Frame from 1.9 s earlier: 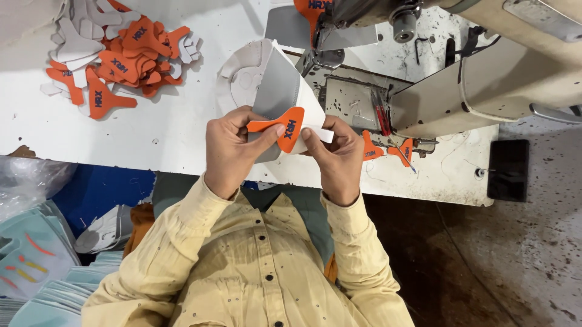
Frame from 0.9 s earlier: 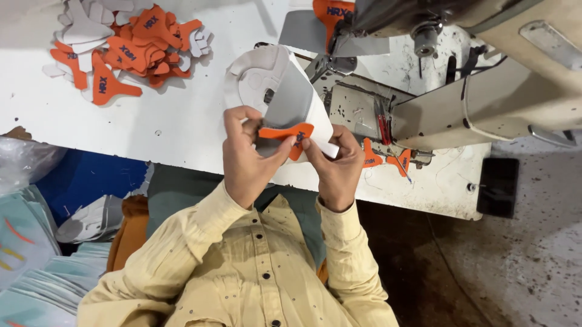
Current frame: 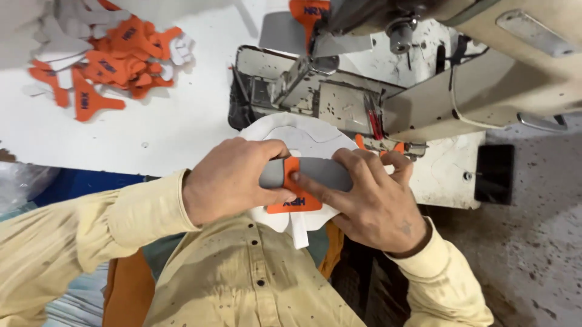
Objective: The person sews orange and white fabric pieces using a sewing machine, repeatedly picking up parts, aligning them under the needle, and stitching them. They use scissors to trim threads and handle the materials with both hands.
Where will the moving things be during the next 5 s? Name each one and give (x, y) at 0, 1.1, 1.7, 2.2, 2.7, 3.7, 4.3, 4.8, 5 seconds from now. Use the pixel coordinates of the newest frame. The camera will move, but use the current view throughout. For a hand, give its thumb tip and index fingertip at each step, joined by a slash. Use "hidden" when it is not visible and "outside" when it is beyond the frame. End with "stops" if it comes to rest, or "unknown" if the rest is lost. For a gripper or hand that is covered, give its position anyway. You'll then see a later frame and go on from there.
grey and white shoe upper: (300, 168) (312, 84) (310, 72) (301, 68) (300, 63) (292, 58) (290, 59) (305, 84) (304, 81)
orange HRX patch: (294, 193) (309, 81) (309, 66) (306, 50) (304, 39) (297, 43) (295, 43) (306, 74) (304, 71)
left hand: (290, 201)/(282, 166) (295, 87)/(291, 47) (299, 62)/(307, 1) (299, 29)/(331, 15) (309, 28)/(341, 5) (288, 45)/(293, 5) (287, 41)/(289, 2) (304, 91)/(287, 68) (303, 85)/(287, 66)
right hand: (338, 215)/(298, 183) (350, 99)/(320, 57) (349, 107)/(331, 69) (325, 101)/(320, 60) (316, 91)/(320, 55) (347, 80)/(330, 51) (346, 77)/(332, 49) (345, 49)/(348, 34) (339, 43)/(343, 27)

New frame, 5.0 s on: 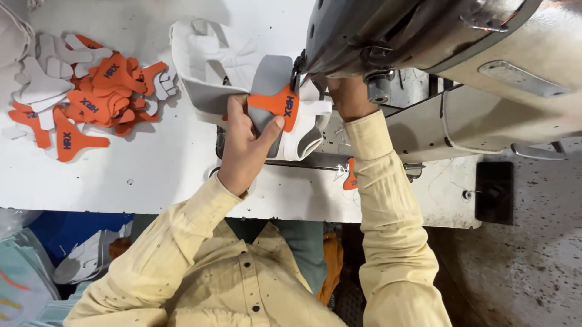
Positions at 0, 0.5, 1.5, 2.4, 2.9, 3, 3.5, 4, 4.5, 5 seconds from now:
grey and white shoe upper with orange patch: (209, 73) (209, 73) (172, 75) hidden hidden hidden hidden hidden hidden hidden
grey and white shoe upper: (286, 109) (288, 102) (275, 113) (286, 107) stops
orange HRX patch: (282, 105) (284, 89) (271, 91) (280, 88) (279, 82) (280, 81) (278, 69) (277, 70) (275, 104) (282, 101)
black scissors: (232, 148) (232, 148) (244, 188) (236, 174) stops
left hand: (281, 120)/(264, 100) (283, 103)/(266, 89) (200, 91)/(167, 56) (255, 87)/(254, 90) (281, 95)/(284, 85) (283, 91)/(287, 79) (279, 81)/(271, 65) (246, 83)/(236, 59) (250, 118)/(247, 116) (277, 142)/(281, 117)
right hand: (324, 64)/(326, 48) (361, 96)/(368, 80) (240, 205)/(247, 196) (288, 185)/(296, 167) (294, 153)/(295, 132) (297, 151)/(297, 128) (326, 122)/(319, 101) (323, 127)/(317, 106) (303, 145)/(311, 109) (325, 107)/(314, 100)

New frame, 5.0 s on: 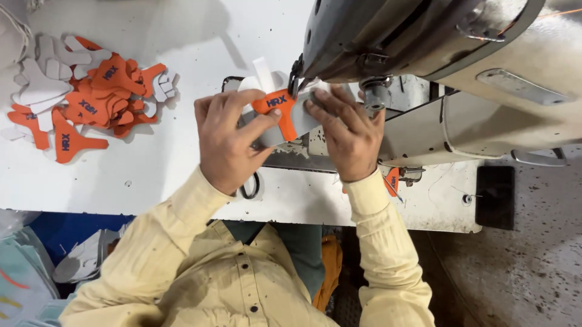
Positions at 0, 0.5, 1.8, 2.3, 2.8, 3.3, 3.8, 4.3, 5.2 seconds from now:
grey and white shoe upper: (284, 111) (283, 113) (292, 89) stops
orange HRX patch: (278, 105) (283, 103) (287, 81) stops
grey and white shoe upper: hidden hidden hidden outside outside (221, 180) (251, 158) (255, 165) (253, 162)
left hand: (273, 147)/(277, 122) (291, 145)/(288, 115) (263, 112)/(273, 90) outside outside (144, 171)/(107, 157) (277, 212)/(266, 185) (274, 207)/(224, 172) (262, 205)/(252, 202)
right hand: (322, 112)/(311, 105) (328, 95)/(313, 86) (470, 161)/(523, 169) (346, 205)/(344, 194) (286, 216)/(276, 209) (280, 224)/(280, 196) (289, 206)/(296, 182) (288, 197)/(287, 181) (290, 201)/(285, 182)

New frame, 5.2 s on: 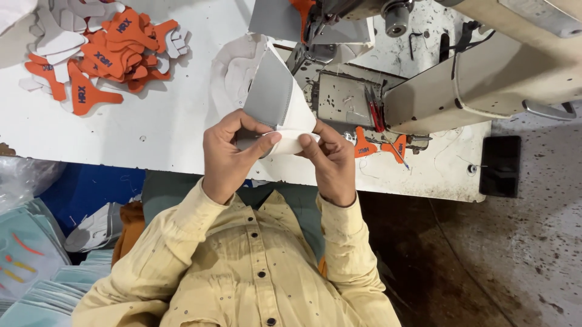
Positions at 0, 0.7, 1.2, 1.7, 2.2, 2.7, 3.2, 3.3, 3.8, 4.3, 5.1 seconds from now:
grey and white shoe upper: (268, 95) (266, 95) (259, 98) (261, 105) (269, 99) (276, 92) (272, 91) (272, 91) (269, 96) (259, 109) (321, 152)
orange HRX patch: (86, 94) (86, 94) (86, 94) (98, 103) (242, 140) (285, 128) (284, 128) (285, 128) (281, 131) (265, 148) (311, 163)
left hand: (276, 136)/(267, 135) (275, 128)/(245, 140) (270, 134)/(248, 138) (97, 107)/(80, 110) (234, 139)/(230, 128) (283, 129)/(277, 120) (281, 127)/(276, 119) (281, 127)/(275, 118) (277, 134)/(263, 112) (263, 147)/(257, 133) (313, 172)/(308, 131)
right hand: (303, 137)/(298, 121) (334, 134)/(300, 119) (294, 137)/(298, 129) (298, 137)/(302, 132) (297, 133)/(300, 121) (300, 135)/(303, 121) (299, 135)/(301, 119) (299, 135)/(302, 120) (291, 137)/(299, 122) (303, 164)/(290, 147) (352, 194)/(321, 145)

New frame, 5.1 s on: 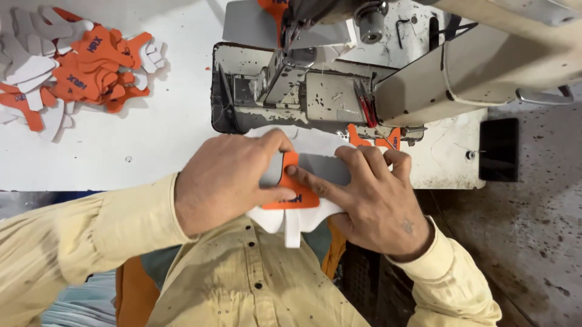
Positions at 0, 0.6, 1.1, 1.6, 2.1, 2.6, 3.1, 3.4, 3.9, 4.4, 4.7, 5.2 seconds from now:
grey and white shoe upper: (300, 177) (281, 88) (279, 86) (283, 78) (287, 60) (283, 56) (266, 48) (260, 54) (264, 65) (278, 72) (277, 67) (273, 68)
orange HRX patch: (290, 191) (278, 70) (278, 70) (279, 59) (275, 38) (269, 28) (269, 31) (263, 30) (261, 43) (269, 61) (269, 46) (266, 49)
black scissors: (226, 102) (226, 102) (226, 102) (226, 102) (226, 102) (226, 102) (226, 102) (226, 102) (226, 102) (226, 102) (226, 102) (239, 164)
left hand: (292, 201)/(284, 156) (278, 82)/(261, 39) (274, 79)/(261, 32) (273, 66)/(268, 15) (271, 21)/outside (274, 18)/outside (257, 32)/outside (254, 38)/outside (253, 53)/(240, 20) (272, 78)/(251, 59) (275, 64)/(252, 50) (268, 66)/(245, 49)
right hand: (337, 215)/(298, 172) (332, 97)/(284, 53) (328, 97)/(287, 57) (330, 99)/(298, 61) (295, 99)/(291, 45) (286, 95)/(288, 47) (316, 78)/(295, 44) (328, 72)/(299, 36) (336, 61)/(311, 41) (301, 26)/(292, 11) (300, 26)/(289, 6) (243, 164)/(245, 156)

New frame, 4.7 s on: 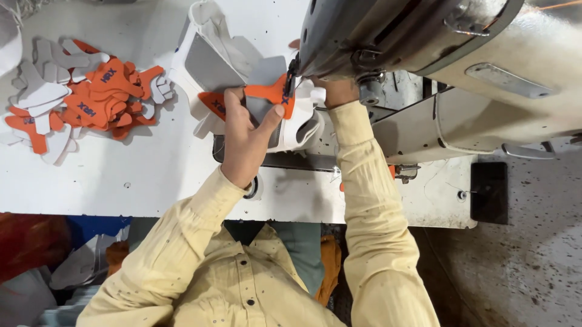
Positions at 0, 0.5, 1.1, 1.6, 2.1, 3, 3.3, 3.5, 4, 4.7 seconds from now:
grey and white shoe upper: (211, 65) (211, 65) (233, 89) (230, 76) (210, 80) hidden hidden hidden hidden hidden
orange HRX patch: (215, 103) (215, 103) (230, 122) (225, 110) (214, 114) hidden hidden hidden hidden hidden
grey and white shoe upper: (282, 104) (278, 109) (293, 121) (293, 121) (293, 121) (299, 107) (298, 104) (301, 102) (305, 106) (297, 109)
orange HRX patch: (277, 94) (275, 94) (288, 106) (288, 106) (288, 106) (299, 94) (297, 88) (299, 81) (295, 70) (292, 75)
black scissors: (249, 184) (247, 197) (252, 190) (264, 194) (250, 147) (268, 159) stops
left hand: (282, 110)/(261, 95) (275, 111)/(255, 94) (232, 140)/(201, 124) (217, 114)/(203, 109) (205, 121)/(194, 118) (305, 105)/(304, 95) (300, 99)/(305, 92) (301, 90)/(305, 79) (302, 80)/(298, 70) (275, 80)/(271, 55)
right hand: (305, 68)/(296, 51) (245, 194)/(248, 187) (256, 197)/(254, 185) (261, 215)/(264, 203) (234, 171)/(252, 167) (311, 156)/(322, 136) (307, 155)/(308, 133) (313, 148)/(311, 124) (338, 137)/(327, 107) (338, 135)/(328, 105)

